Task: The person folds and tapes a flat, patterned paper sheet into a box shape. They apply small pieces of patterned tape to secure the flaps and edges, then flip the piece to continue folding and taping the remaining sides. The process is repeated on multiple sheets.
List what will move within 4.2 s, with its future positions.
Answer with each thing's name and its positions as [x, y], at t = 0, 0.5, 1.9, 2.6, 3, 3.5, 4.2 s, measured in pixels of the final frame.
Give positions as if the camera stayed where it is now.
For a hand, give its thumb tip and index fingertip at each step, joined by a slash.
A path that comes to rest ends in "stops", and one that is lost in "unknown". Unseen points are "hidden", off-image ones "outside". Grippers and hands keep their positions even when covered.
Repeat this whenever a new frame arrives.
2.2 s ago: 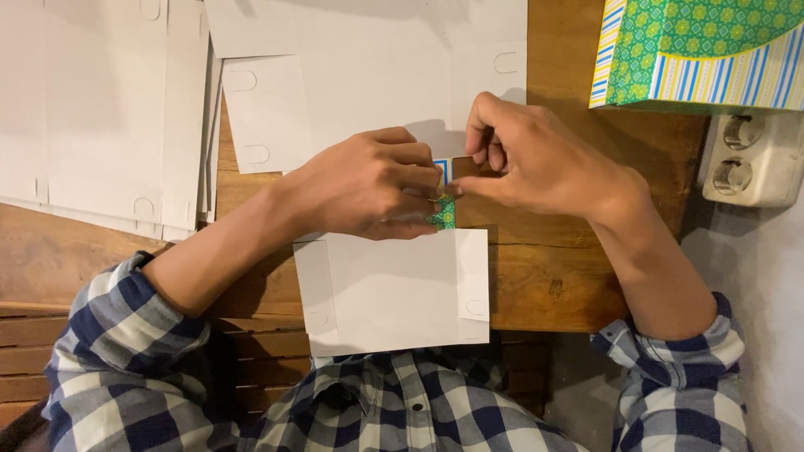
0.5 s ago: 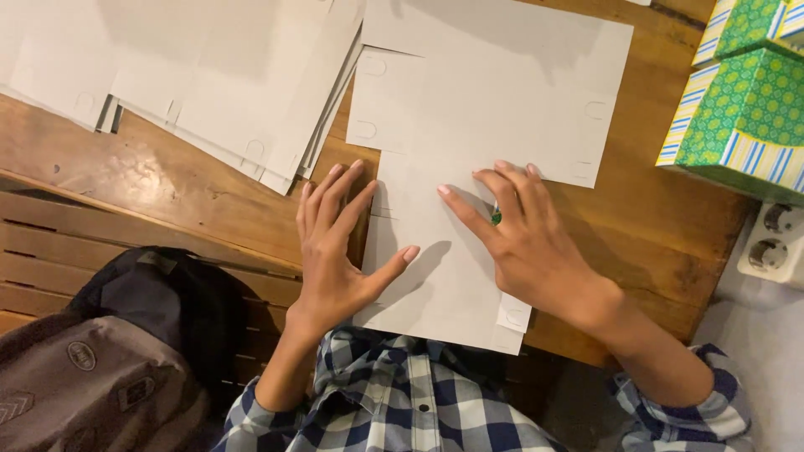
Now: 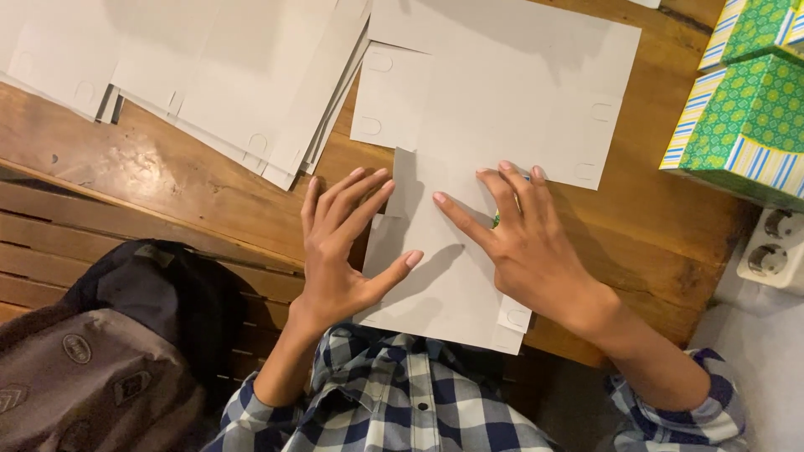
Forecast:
left hand: [420, 249]/[394, 186] [443, 265]/[429, 196] [446, 264]/[436, 199] [402, 159]/[398, 136] [408, 149]/[390, 130] [404, 154]/[390, 128] [406, 179]/[396, 131]

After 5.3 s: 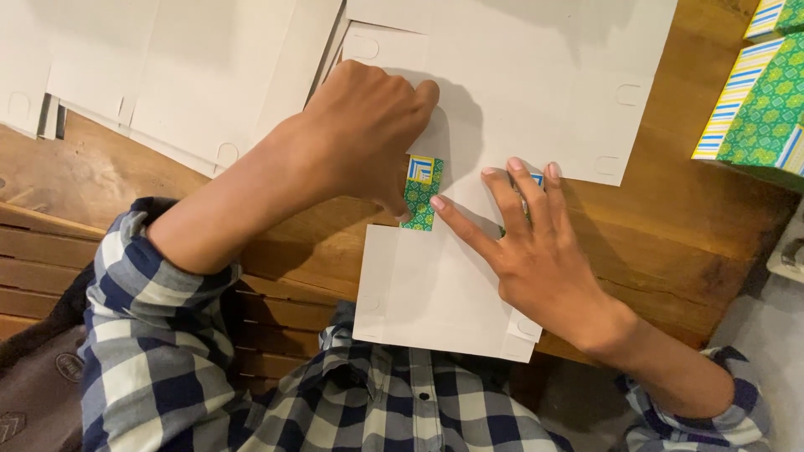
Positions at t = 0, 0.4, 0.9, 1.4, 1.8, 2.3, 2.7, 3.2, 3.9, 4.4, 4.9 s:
green patterned cardboard box sheet with white back: [466, 143] [466, 142] [467, 142] [468, 142] [467, 141] [467, 142] [467, 141] [467, 142] [468, 144] [468, 143] [491, 145]
left hand: [402, 226]/[393, 125] [404, 202]/[395, 116] [394, 135]/[391, 132] [409, 232]/[400, 126] [401, 209]/[398, 120] [398, 157]/[393, 130] [410, 167]/[393, 131] [414, 195]/[394, 129] [412, 217]/[404, 132] [409, 235]/[410, 132] [390, 178]/[437, 190]
right hand: [535, 237]/[438, 202] [537, 241]/[439, 200] [538, 242]/[438, 202] [537, 238]/[439, 203] [538, 240]/[440, 202] [539, 245]/[439, 203] [538, 240]/[438, 201] [537, 239]/[439, 204] [536, 240]/[439, 203] [536, 238]/[441, 201] [569, 200]/[561, 209]

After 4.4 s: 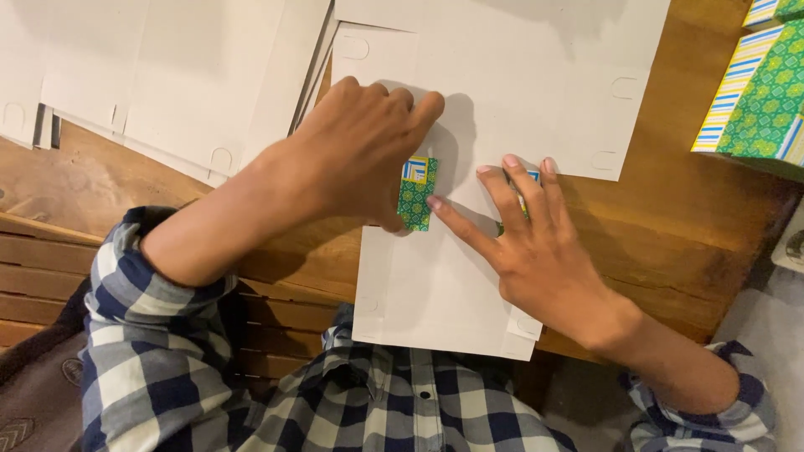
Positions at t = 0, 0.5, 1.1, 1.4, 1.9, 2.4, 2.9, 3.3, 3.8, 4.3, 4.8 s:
green patterned cardboard box sheet with white back: [462, 141] [484, 143] [577, 166] [625, 140] [494, 188] [497, 211] stops
left hand: [405, 235]/[402, 131] [383, 179]/[431, 189] [462, 130]/[449, 93] [463, 149]/[358, 171] [492, 117]/[465, 83] [520, 270]/[546, 230] [516, 271]/[543, 230] [508, 279]/[512, 220] [526, 259]/[531, 220] [523, 269]/[526, 220] [521, 268]/[528, 221]
right hand: [533, 235]/[435, 201] [564, 197]/[557, 206] [649, 249]/[693, 233] [705, 253]/[677, 212] [576, 236]/[556, 241] [584, 251]/[596, 274] [572, 256]/[580, 259] [555, 248]/[564, 213] [568, 212]/[581, 207] [585, 196]/[604, 199] [575, 214]/[597, 217]

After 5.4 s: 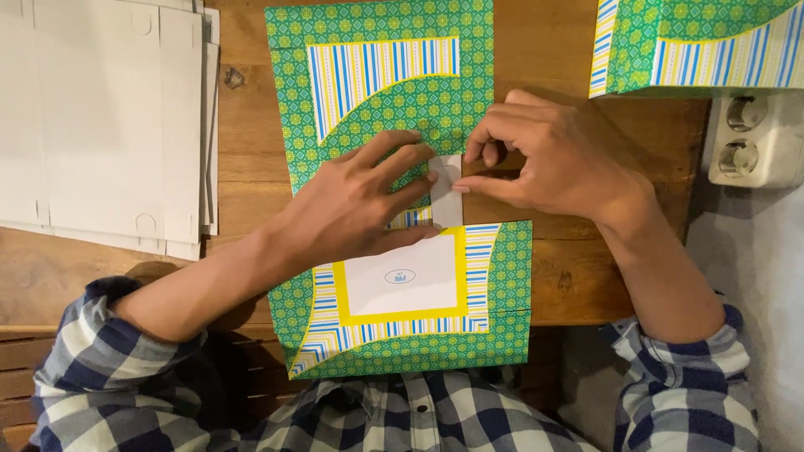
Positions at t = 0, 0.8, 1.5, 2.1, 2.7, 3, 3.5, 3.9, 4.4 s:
right hand: [461, 180]/[473, 161] [450, 224]/[484, 171] [453, 191]/[491, 170] [457, 190]/[484, 157] [452, 228]/[481, 164] [456, 194]/[494, 161] [457, 174]/[489, 158] [453, 216]/[483, 161] [550, 381]/[540, 394]

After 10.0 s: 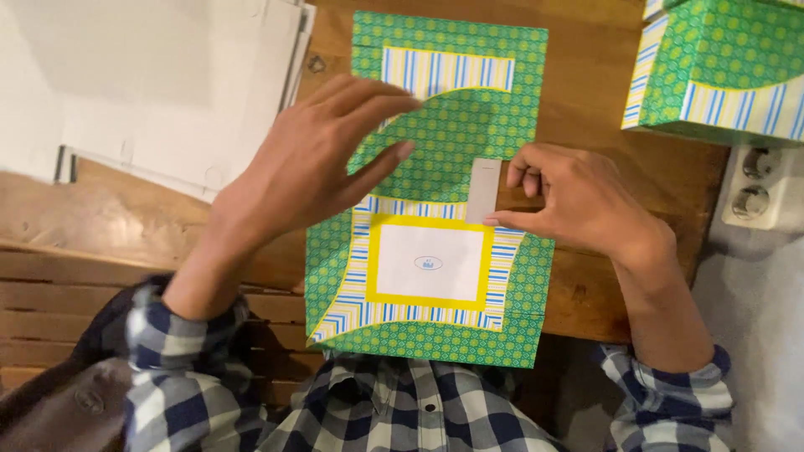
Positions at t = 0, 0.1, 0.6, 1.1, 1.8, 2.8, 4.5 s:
green patterned cardboard box sheet with white back: [436, 183] [439, 183] [432, 200] [434, 197] [437, 199] [431, 200] [436, 191]
left hand: [412, 149]/[416, 114] [385, 177]/[359, 132] [387, 242]/[345, 183] [398, 225]/[346, 159] [402, 172]/[361, 130] [396, 191]/[358, 131] [403, 244]/[322, 163]
right hand: [491, 225]/[519, 192] [494, 224]/[513, 190] [416, 230]/[394, 181] [402, 225]/[384, 169] [402, 223]/[389, 170] [537, 365]/[525, 351] [534, 415]/[540, 418]

